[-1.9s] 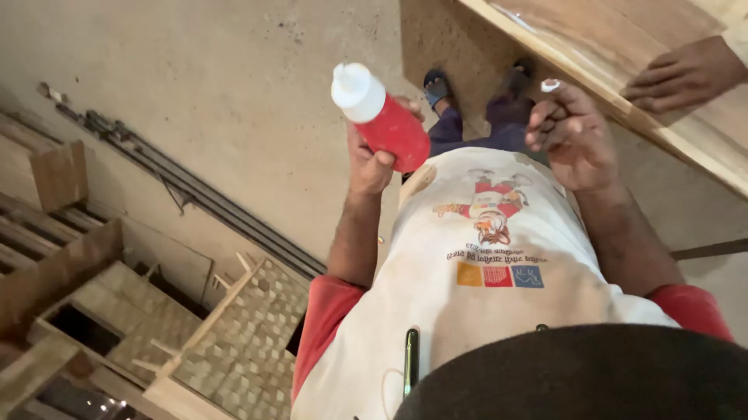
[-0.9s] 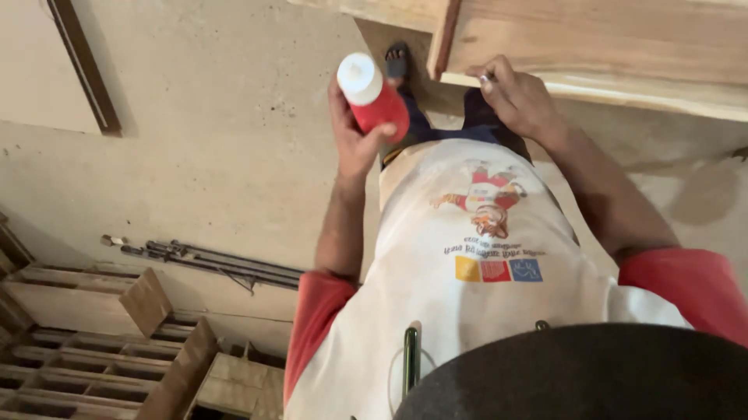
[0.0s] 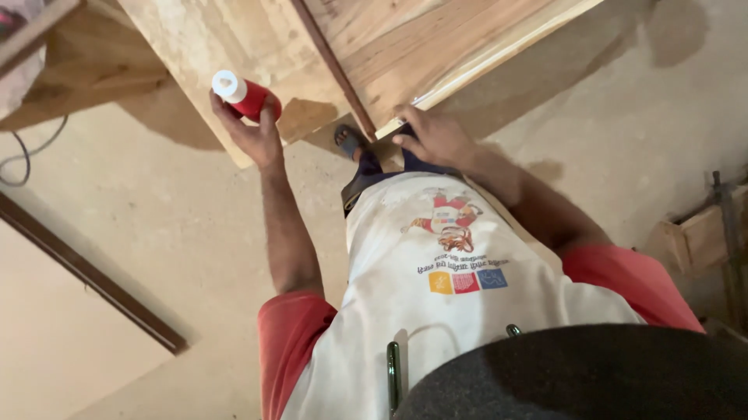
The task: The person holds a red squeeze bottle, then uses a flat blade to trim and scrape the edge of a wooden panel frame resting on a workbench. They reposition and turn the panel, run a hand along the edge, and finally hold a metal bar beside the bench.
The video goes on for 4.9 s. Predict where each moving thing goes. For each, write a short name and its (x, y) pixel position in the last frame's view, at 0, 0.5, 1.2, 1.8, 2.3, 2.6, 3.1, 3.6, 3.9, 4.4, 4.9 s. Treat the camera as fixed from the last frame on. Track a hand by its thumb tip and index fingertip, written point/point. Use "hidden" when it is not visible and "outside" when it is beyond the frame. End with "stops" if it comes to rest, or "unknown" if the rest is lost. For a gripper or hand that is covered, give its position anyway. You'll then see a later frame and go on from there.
red squeeze bottle with white cap: (248, 98) (249, 96) (314, 59) stops
left hand: (268, 100)/(214, 85) (270, 95)/(223, 85) (285, 116)/(226, 118) (338, 132)/(325, 119) (354, 136)/(337, 122) (356, 129)/(339, 115) (358, 127)/(340, 113) (358, 127)/(341, 113) (359, 124)/(341, 111) (354, 133)/(338, 117) (360, 130)/(349, 113)
right hand: (395, 139)/(399, 111) (391, 152)/(398, 127) (454, 133)/(453, 126) (571, 83)/(534, 102) (525, 66)/(472, 76) (529, 68)/(475, 78) (524, 72)/(484, 76) (510, 75)/(472, 78) (481, 82)/(454, 84) (559, 60)/(517, 62) (494, 90)/(469, 102)

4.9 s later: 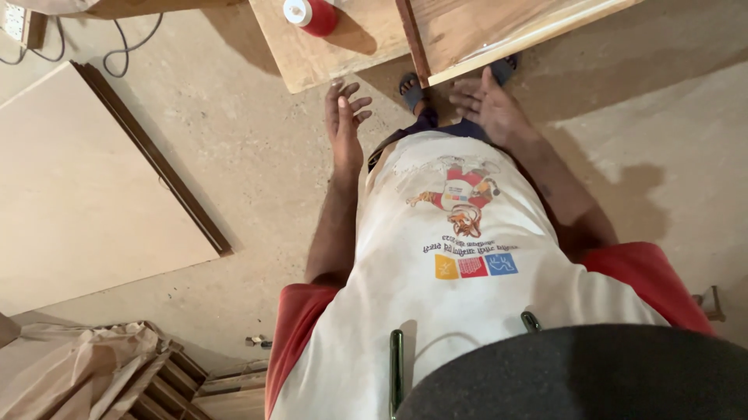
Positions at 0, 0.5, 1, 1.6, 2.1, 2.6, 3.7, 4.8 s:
left hand: (340, 99)/(336, 80) (341, 84)/(389, 73) (326, 74)/(320, 67) (331, 92)/(331, 75) (276, 92)/(282, 75) (271, 109)/(276, 95) outside outside/(16, 2)
right hand: (496, 67)/(471, 78) (491, 81)/(474, 85) (466, 100)/(459, 95) (487, 96)/(482, 84) (526, 55)/(548, 38) (526, 55)/(586, 25) (612, 91)/(633, 74) (593, 125)/(611, 110)

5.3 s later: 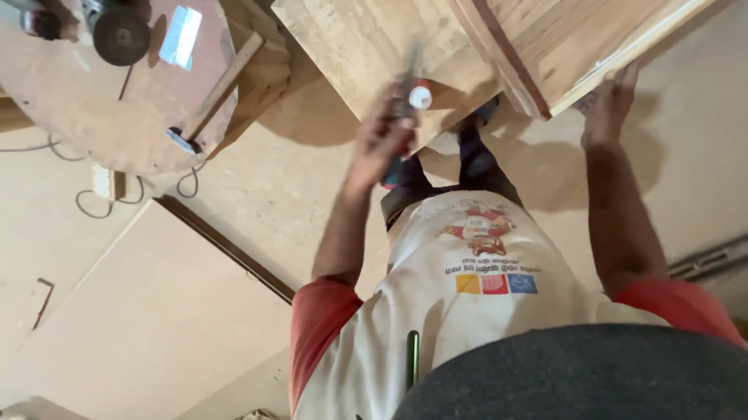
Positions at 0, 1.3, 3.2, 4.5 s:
chisel with teal and red handle: (402, 114) (471, 117) (552, 76) (576, 65)
left hand: (403, 124)/(387, 83) (447, 142)/(473, 112) (502, 126)/(538, 95) (526, 113)/(569, 81)
right hand: (605, 74)/(628, 49) (613, 64)/(667, 41) unknown

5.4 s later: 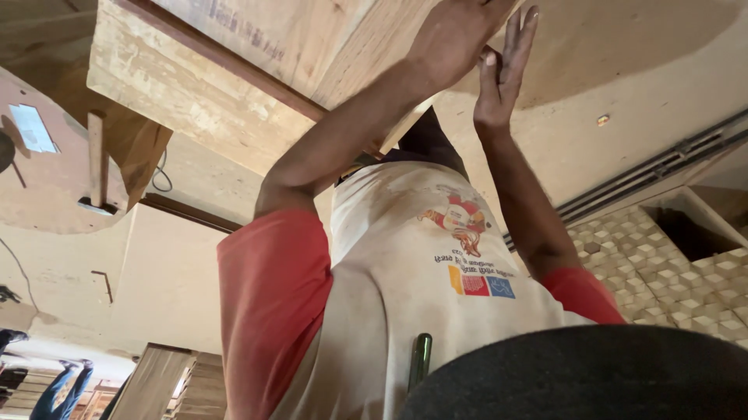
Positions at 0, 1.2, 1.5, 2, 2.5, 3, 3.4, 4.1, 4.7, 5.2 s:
chisel with teal and red handle: hidden (310, 151) (295, 197) (293, 199) (291, 201) (282, 149) (307, 167) (301, 152) (290, 195) (315, 179)
left hand: (488, 44)/outside (332, 163)/(291, 139) (307, 196)/(275, 185) (300, 231)/(292, 226) (298, 200)/(280, 192) (291, 149)/(268, 135) (314, 170)/(293, 150) (297, 149)/(308, 148) (282, 192)/(292, 188) (311, 184)/(327, 180)
right hand: (492, 56)/(535, 21) (483, 24)/outside (439, 49)/outside (414, 75)/(414, 28) (400, 106)/(396, 69) (376, 143)/(377, 107) (383, 134)/(385, 96) (377, 140)/(367, 107) (349, 151)/(327, 132) (320, 184)/(305, 134)

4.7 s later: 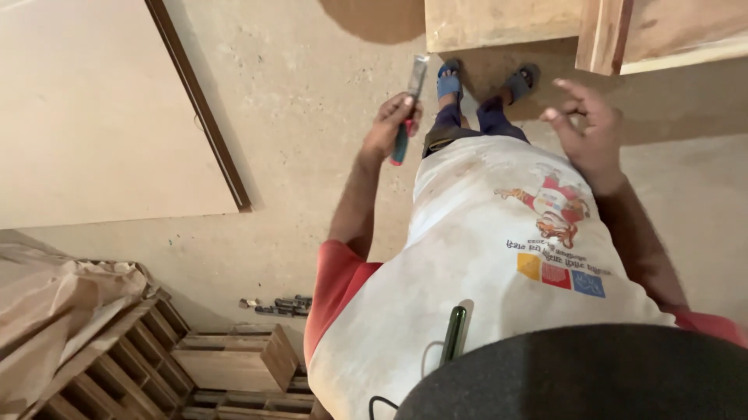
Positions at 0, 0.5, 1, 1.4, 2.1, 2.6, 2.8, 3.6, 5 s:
chisel with teal and red handle: (409, 110) (517, 102) (552, 86) (577, 91) (553, 36) (530, 66) (535, 71) (537, 74) (596, 74)
left hand: (409, 100)/(417, 106) (516, 101)/(519, 114) (553, 91)/(543, 107) (583, 97)/(566, 106) (566, 47)/(583, 24) (543, 70)/(547, 66) (551, 78)/(552, 72) (556, 83)/(550, 77) (609, 81)/(616, 67)
right hand: (556, 111)/(566, 79) (558, 101)/(608, 51) (608, 72)/(679, 42) (736, 39)/outside outside outside outside outside outside

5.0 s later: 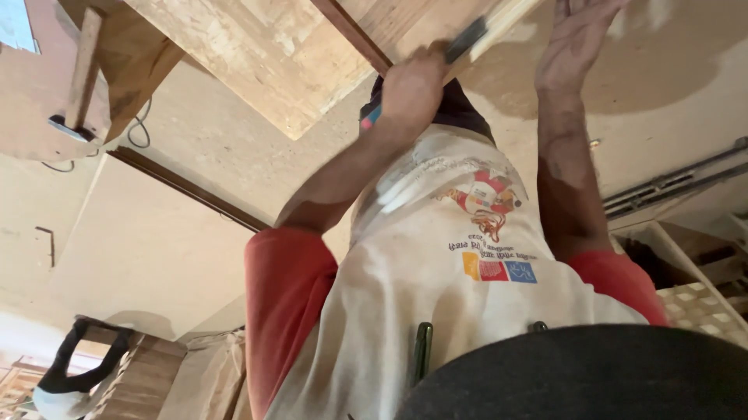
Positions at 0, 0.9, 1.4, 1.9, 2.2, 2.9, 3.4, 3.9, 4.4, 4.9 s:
chisel with teal and red handle: (425, 72) (437, 55) (456, 35) (462, 30) (445, 38) (450, 22) (451, 28) (476, 4) (484, 1) outside
left hand: (440, 71)/(439, 53) (458, 51)/(456, 31) (471, 40)/(466, 27) (476, 34)/(470, 24) (468, 35)/(455, 27) (465, 23)/(453, 18) (478, 28)/(458, 21) (498, 8)/(478, 7) (506, 4)/(486, 1) (514, 1)/outside
right hand: (618, 13)/outside (619, 16)/outside (614, 21)/outside (608, 25)/outside (608, 23)/outside (596, 16)/outside (595, 18)/outside (587, 18)/outside stops

